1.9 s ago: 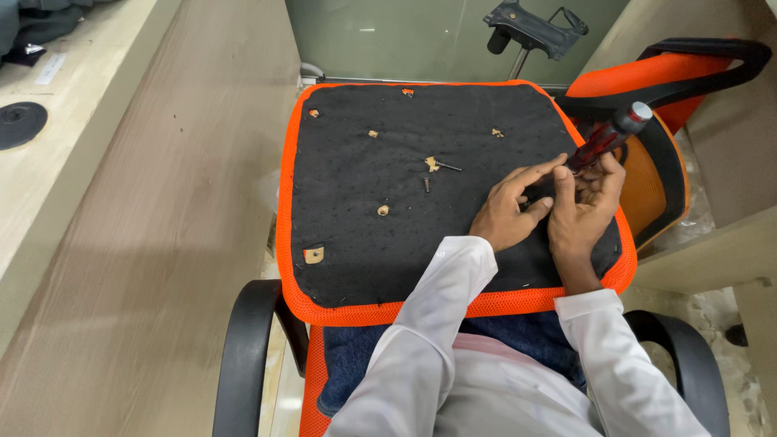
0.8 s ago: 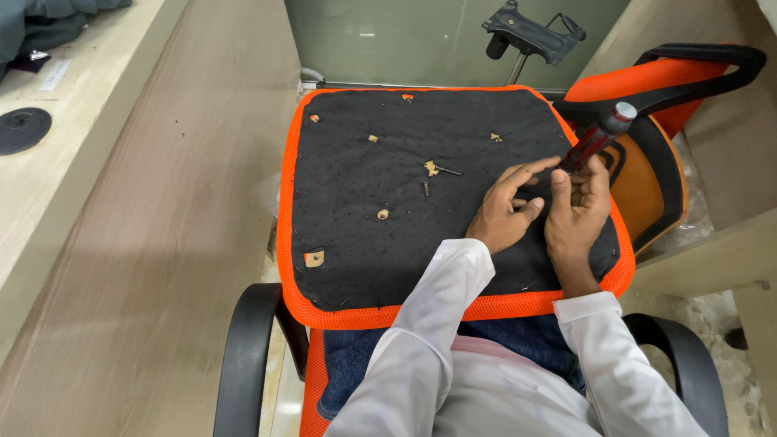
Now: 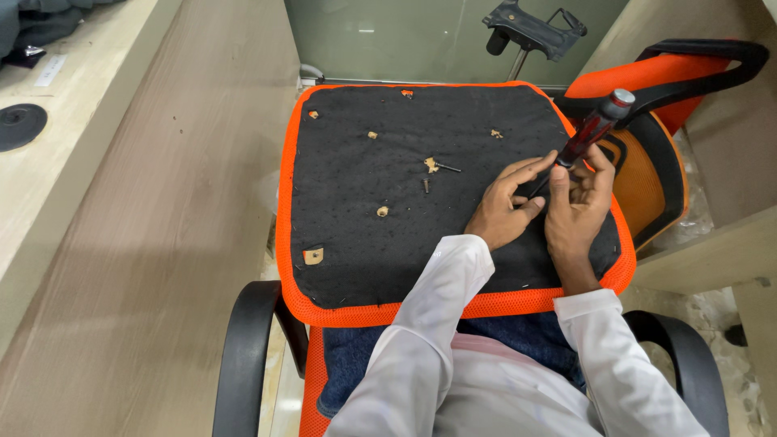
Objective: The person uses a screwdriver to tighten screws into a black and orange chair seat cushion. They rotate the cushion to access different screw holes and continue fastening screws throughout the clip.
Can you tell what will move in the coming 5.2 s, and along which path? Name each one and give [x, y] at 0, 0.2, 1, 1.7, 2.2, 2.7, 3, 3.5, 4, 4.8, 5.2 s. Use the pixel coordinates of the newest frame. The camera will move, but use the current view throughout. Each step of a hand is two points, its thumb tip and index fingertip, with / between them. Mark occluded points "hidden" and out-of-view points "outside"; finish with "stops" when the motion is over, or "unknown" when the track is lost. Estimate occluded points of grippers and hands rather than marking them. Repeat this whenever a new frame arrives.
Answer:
left hand: [545, 202]/[555, 154] [543, 202]/[553, 157] [542, 202]/[549, 150] [539, 200]/[552, 156] [538, 200]/[550, 155] [539, 199]/[541, 152] [540, 196]/[552, 159] [539, 196]/[552, 159] [541, 199]/[551, 159] [540, 202]/[544, 151] [539, 196]/[545, 170]

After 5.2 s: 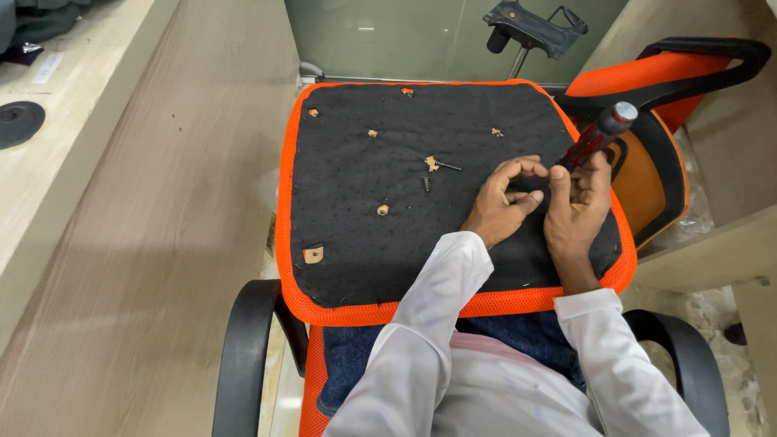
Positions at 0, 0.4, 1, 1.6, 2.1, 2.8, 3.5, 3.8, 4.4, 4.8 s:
left hand: [541, 195]/[547, 169] [541, 197]/[553, 162] [544, 202]/[555, 149] [545, 206]/[556, 152] [546, 208]/[547, 147] [546, 206]/[555, 157] [547, 206]/[556, 159] [549, 209]/[552, 153] [544, 202]/[545, 163] [544, 206]/[557, 181]
right hand: [555, 165]/[581, 145] [575, 165]/[597, 143] [564, 168]/[598, 143] [571, 167]/[599, 139] [574, 166]/[603, 142] [569, 167]/[586, 145] [569, 167]/[594, 150] [558, 168]/[593, 145] [562, 170]/[586, 154] [574, 167]/[588, 149]

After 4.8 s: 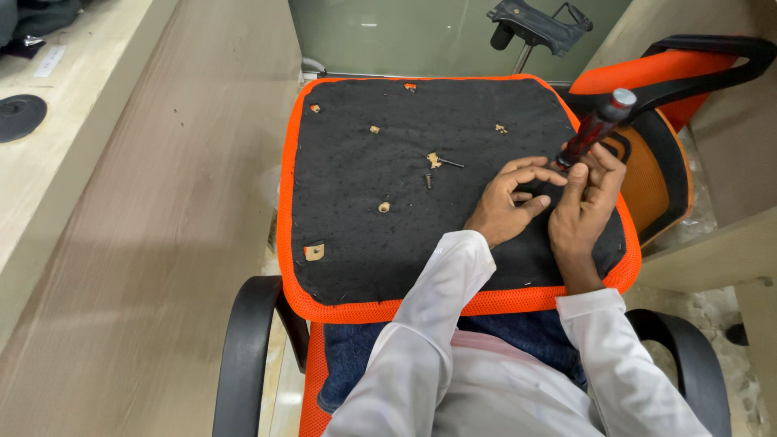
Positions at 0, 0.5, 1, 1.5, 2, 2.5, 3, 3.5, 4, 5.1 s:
red and black screwdriver: [586, 135] [585, 135] [590, 141] [597, 134] [590, 134] [588, 135] [597, 137] [595, 138] [597, 139] [599, 145]
left hand: [547, 202]/[560, 178] [545, 207]/[537, 135] [549, 210]/[558, 141] [545, 201]/[563, 155] [545, 201]/[560, 155] [547, 204]/[556, 150] [543, 204]/[552, 146] [545, 201]/[552, 155] [547, 203]/[554, 153] [545, 195]/[560, 162]
right hand: [577, 163]/[592, 145] [571, 166]/[594, 148] [563, 167]/[584, 154] [560, 169]/[602, 146] [573, 168]/[601, 143] [567, 167]/[601, 146] [571, 167]/[606, 143] [569, 165]/[607, 142] [567, 167]/[588, 144] [559, 165]/[589, 159]

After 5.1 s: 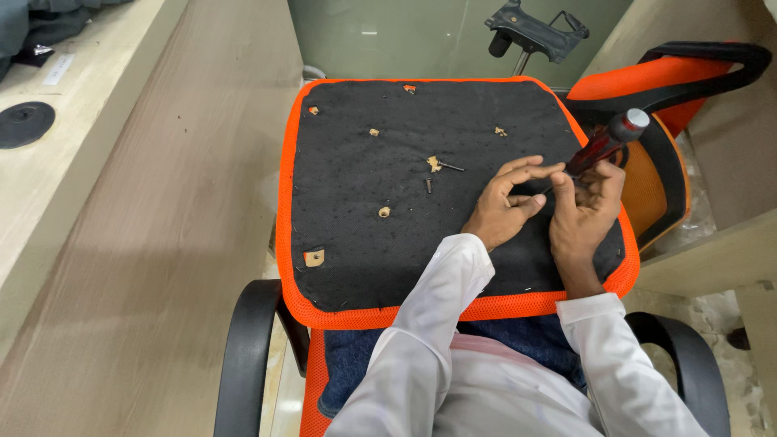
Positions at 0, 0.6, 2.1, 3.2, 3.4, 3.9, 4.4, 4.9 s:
red and black screwdriver: [596, 149] [597, 147] [576, 151] [592, 144] [596, 145] [590, 139] [586, 141] [580, 140]
right hand: [557, 169]/[587, 163] [559, 172]/[584, 157] [546, 174]/[561, 165] [563, 169]/[598, 152] [571, 169]/[601, 155] [568, 166]/[590, 155] [564, 168]/[589, 153] [563, 169]/[584, 158]

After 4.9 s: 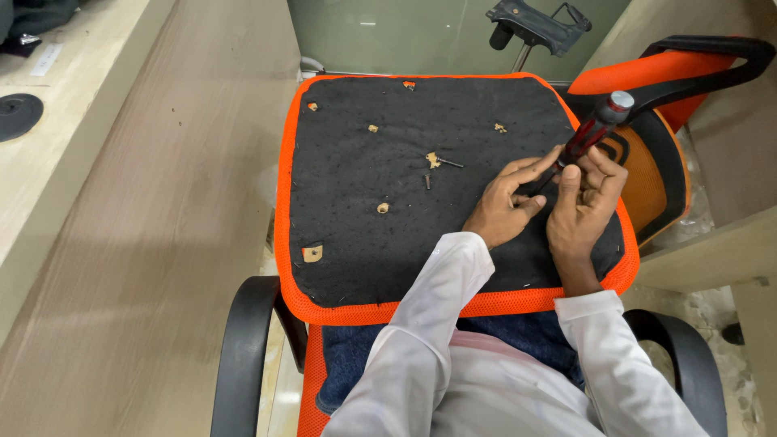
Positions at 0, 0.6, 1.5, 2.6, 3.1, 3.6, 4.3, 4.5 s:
right hand: [567, 166]/[589, 154] [572, 164]/[597, 153] [566, 164]/[594, 152] [569, 167]/[601, 146] [567, 167]/[600, 142] [563, 167]/[604, 146] [568, 166]/[595, 152] [557, 172]/[593, 154]

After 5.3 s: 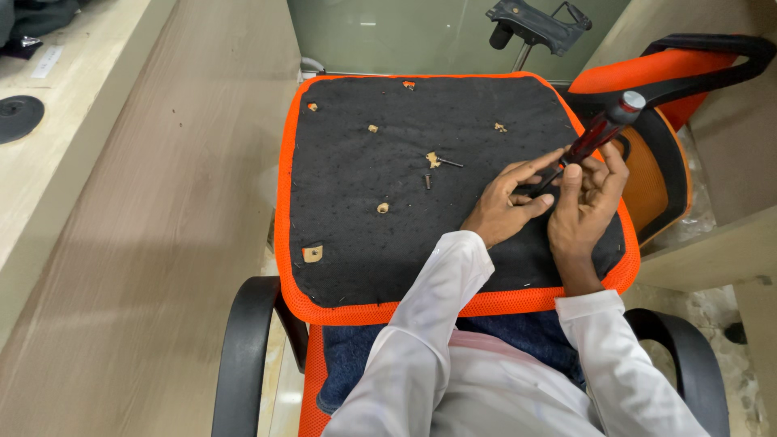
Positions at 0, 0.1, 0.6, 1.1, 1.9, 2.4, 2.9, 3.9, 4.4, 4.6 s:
left hand: [549, 203]/[555, 158] [549, 199]/[558, 159] [545, 200]/[557, 158] [547, 201]/[555, 154] [531, 207]/[558, 158] [536, 210]/[558, 150] [543, 206]/[560, 157] [550, 207]/[568, 160] stops
right hand: [570, 165]/[603, 142] [566, 163]/[597, 146] [568, 167]/[598, 145] [565, 168]/[600, 140] [574, 163]/[620, 147] [562, 164]/[612, 145] [568, 164]/[608, 151] [582, 165]/[623, 146] [572, 167]/[603, 154] [561, 168]/[605, 155]

